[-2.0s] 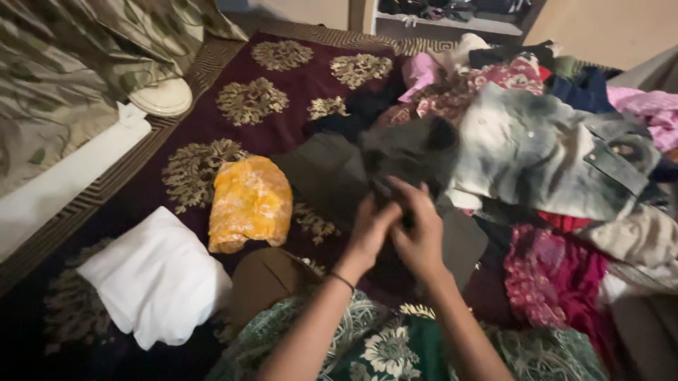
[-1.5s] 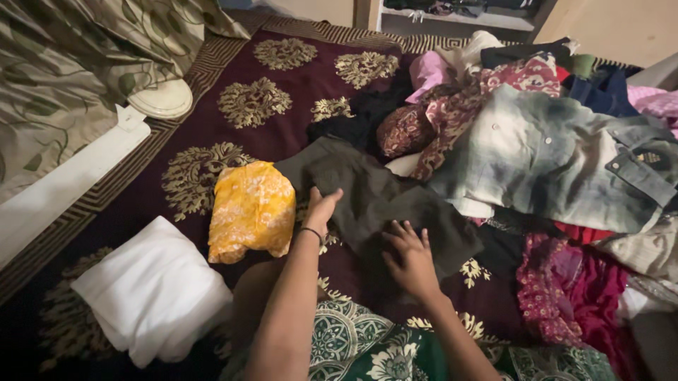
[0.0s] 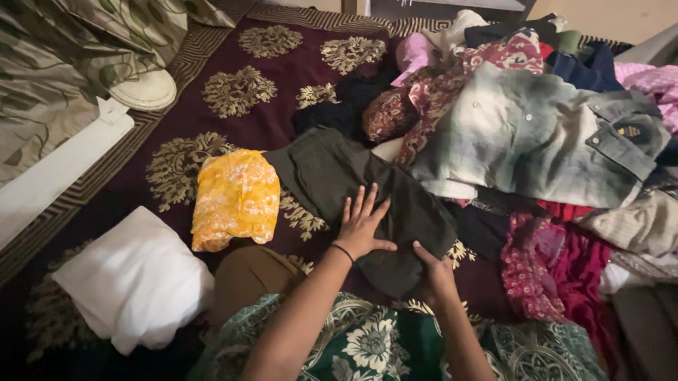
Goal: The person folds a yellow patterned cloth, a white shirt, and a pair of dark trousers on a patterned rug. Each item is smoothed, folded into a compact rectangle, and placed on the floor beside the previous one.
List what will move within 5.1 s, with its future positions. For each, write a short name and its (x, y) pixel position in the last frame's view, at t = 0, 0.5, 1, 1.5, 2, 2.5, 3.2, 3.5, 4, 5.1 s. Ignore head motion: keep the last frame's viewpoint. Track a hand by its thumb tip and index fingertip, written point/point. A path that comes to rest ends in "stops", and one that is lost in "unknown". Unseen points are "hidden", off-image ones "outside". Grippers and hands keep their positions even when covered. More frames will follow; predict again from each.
dark grey trousers: (371, 201) (415, 263) (405, 254) (400, 250) (397, 249) (397, 248) (412, 260) (398, 241) (399, 234) (401, 273)
left hand: (395, 250)/(388, 198) (431, 293)/(455, 284) (405, 224)/(406, 239) (377, 257)/(390, 231) (435, 285)/(437, 254) (428, 304)/(447, 260) (400, 268)/(425, 223) (369, 223)/(368, 200) (394, 227)/(380, 206) (383, 243)/(365, 220)
right hand: (416, 244)/(414, 236) (498, 297)/(487, 287) (418, 292)/(435, 258) (415, 291)/(420, 271) (458, 293)/(458, 286) (473, 279)/(466, 277) (490, 276)/(478, 264) (433, 274)/(458, 248) (394, 253)/(403, 226) (406, 281)/(414, 269)

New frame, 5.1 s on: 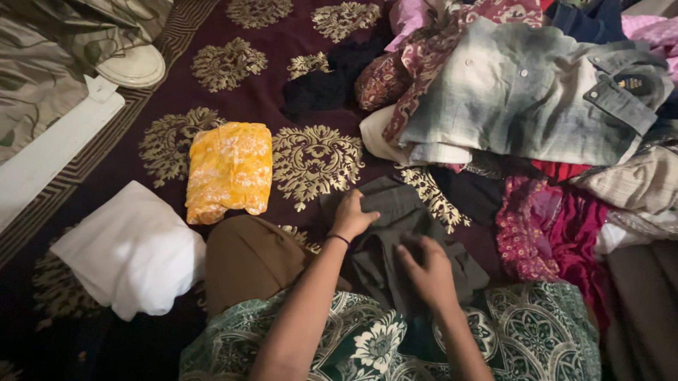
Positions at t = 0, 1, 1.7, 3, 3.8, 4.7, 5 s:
dark grey trousers: (397, 241) (405, 243) (418, 230) (413, 248) (390, 215) (399, 214) (400, 215)
left hand: (379, 214)/(361, 192) (386, 211)/(368, 177) (332, 150)/(344, 149) (131, 130)/(150, 122) (259, 151)/(241, 148) (226, 152)/(223, 156) (226, 149)/(207, 159)
right hand: (400, 247)/(408, 236) (439, 237)/(450, 232) (519, 238)/(509, 232) outside (524, 234)/(536, 230) (386, 246)/(392, 225) (388, 250)/(393, 231)

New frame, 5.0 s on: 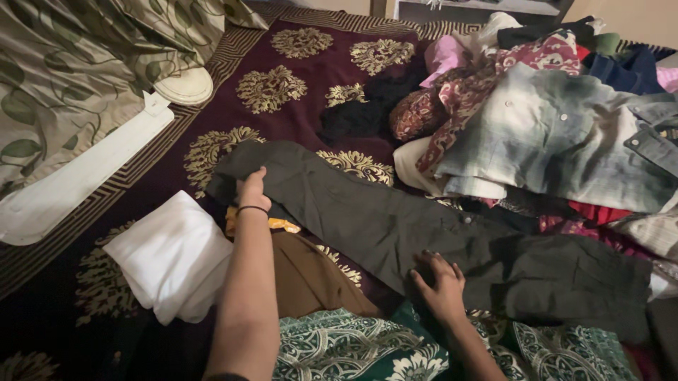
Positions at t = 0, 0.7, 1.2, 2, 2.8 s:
left hand: (263, 167)/(244, 175) (246, 176)/(246, 188) (262, 144)/(256, 144) (235, 167)/(228, 173) (228, 167)/(230, 163)
right hand: (413, 275)/(419, 257) (410, 274)/(417, 259) (409, 276)/(416, 260) (420, 252)/(426, 232) (431, 208)/(433, 204)

